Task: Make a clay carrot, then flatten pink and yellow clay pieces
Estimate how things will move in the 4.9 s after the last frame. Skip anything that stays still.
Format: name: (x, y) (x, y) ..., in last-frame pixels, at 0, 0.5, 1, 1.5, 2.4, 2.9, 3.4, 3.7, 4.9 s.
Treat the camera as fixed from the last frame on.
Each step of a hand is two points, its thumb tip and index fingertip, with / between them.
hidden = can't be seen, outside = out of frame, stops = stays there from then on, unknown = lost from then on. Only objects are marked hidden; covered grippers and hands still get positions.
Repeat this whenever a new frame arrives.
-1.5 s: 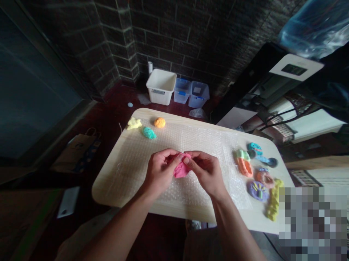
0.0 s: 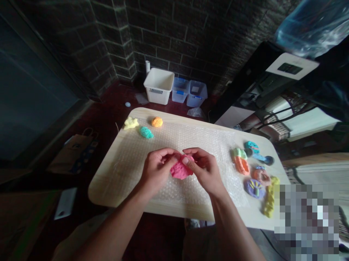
pink clay piece: (182, 167) (182, 165) (178, 160) (179, 157) (177, 158) (180, 159) (180, 159) (180, 159) (183, 167)
left hand: (183, 155)/(182, 157) (183, 155)/(183, 157) (177, 150)/(177, 153) (184, 157)/(185, 153) (180, 154)/(181, 153) (190, 161)/(186, 156) (188, 159)/(185, 163) (188, 159)/(185, 160) (186, 157)/(181, 166)

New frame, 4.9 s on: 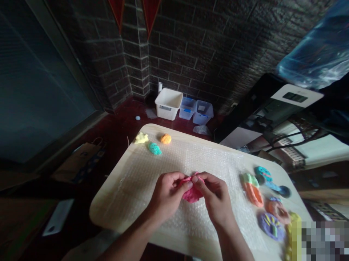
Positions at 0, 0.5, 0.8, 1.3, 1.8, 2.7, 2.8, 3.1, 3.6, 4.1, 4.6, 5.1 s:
pink clay piece: (191, 191) (190, 193) (193, 189) (195, 188) (195, 186) (192, 194) (193, 192) (193, 186) (194, 181) (197, 180) (195, 182) (195, 178)
left hand: (195, 180)/(189, 190) (190, 176)/(187, 190) (190, 177)/(189, 186) (194, 179)/(193, 186) (197, 181)/(196, 185) (193, 177)/(187, 192) (194, 178)/(190, 190) (195, 179)/(191, 191) (196, 182)/(192, 188) (193, 177)/(192, 187) (191, 175)/(190, 182) (194, 176)/(192, 183)

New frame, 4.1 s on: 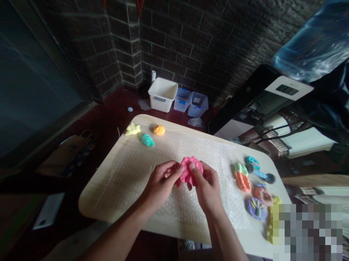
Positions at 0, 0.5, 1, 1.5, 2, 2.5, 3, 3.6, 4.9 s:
pink clay piece: (190, 170) (188, 172) (188, 168) (188, 170) (189, 180) (186, 183) (188, 181) (189, 177) (218, 167)
left hand: (186, 167)/(185, 177) (184, 165)/(183, 172) (187, 167)/(185, 173) (185, 167)/(179, 179) (186, 174)/(178, 185) (185, 170)/(178, 182) (187, 172)/(183, 181) (188, 176)/(185, 184) (169, 163)/(171, 169)
right hand: (189, 165)/(185, 172) (181, 171)/(181, 173) (185, 170)/(183, 168) (178, 181)/(178, 182) (186, 172)/(186, 173) (188, 166)/(187, 177) (193, 162)/(191, 178) (195, 161)/(194, 179) (226, 165)/(222, 179)

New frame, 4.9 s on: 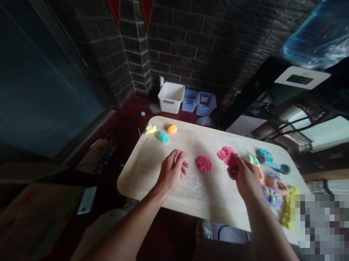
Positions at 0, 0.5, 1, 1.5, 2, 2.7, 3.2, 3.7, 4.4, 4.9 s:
pink clay piece: (228, 156) (230, 164) (225, 168) stops
pale yellow clay piece: (151, 129) (151, 129) (151, 129) (151, 129) (153, 128) (151, 120) (190, 172) (159, 189) (203, 162) (201, 167)
left hand: (184, 153)/(186, 158) (173, 165)/(170, 169) (180, 168)/(177, 172) (170, 153)/(168, 158) (152, 129)/(155, 124) (151, 119)/(150, 124) (188, 176)/(186, 183) (153, 194)/(160, 188) (197, 169)/(197, 163) (194, 152)/(194, 165)
right hand: (234, 153)/(232, 166) (238, 163)/(237, 172) (243, 164)/(242, 166) (227, 168)/(223, 164) (228, 167)/(223, 167) (230, 168)/(224, 168) (189, 187)/(193, 165) (168, 188)/(171, 179) (202, 167)/(204, 157) (203, 170)/(200, 164)

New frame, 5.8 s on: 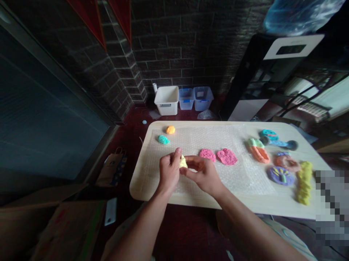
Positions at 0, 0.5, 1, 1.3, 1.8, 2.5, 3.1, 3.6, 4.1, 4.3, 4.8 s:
pale yellow clay piece: (183, 162) (181, 167) (188, 157) (190, 159) (190, 158) (194, 159) (189, 161) (191, 164) (188, 157) (191, 157) (188, 163)
left hand: (180, 149)/(179, 165) (180, 148)/(179, 165) (197, 160)/(191, 158) (194, 161)/(192, 162) (187, 154)/(187, 158) (189, 157)/(191, 162) (185, 153)/(187, 157) (193, 161)/(194, 162) (195, 158)/(193, 158) (196, 159)/(194, 161) (189, 154)/(188, 159)
right hand: (180, 170)/(178, 161) (181, 169)/(180, 167) (191, 163)/(188, 159) (194, 162)/(190, 167) (194, 156)/(190, 155) (195, 160)/(193, 157) (191, 163)/(190, 159) (191, 159)/(191, 163) (195, 154)/(194, 159) (196, 153)/(195, 160) (190, 165)/(193, 164)

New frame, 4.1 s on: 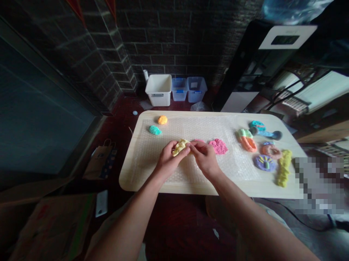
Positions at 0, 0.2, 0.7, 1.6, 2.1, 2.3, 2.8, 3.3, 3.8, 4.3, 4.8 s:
pale yellow clay piece: (181, 147) (183, 147) (181, 153) (186, 154) (186, 148) (188, 148) (188, 149) (189, 151) (189, 150) (188, 149) (183, 146)
left hand: (188, 148)/(185, 148) (188, 149)/(186, 151) (181, 144)/(181, 149) (184, 143)/(183, 149) (183, 146)/(184, 146) (186, 148)/(185, 146) (188, 148)/(186, 147) (188, 148)/(188, 151) (185, 147)/(184, 145) (188, 149)/(187, 146) (186, 146)/(183, 143)
right hand: (187, 144)/(186, 149) (188, 142)/(188, 150) (182, 155)/(185, 154) (184, 149)/(185, 151) (182, 151)/(182, 148) (185, 151)/(183, 149) (188, 149)/(187, 147) (183, 157)/(183, 151) (184, 151)/(187, 148) (185, 151)/(184, 147) (188, 147)/(186, 144)

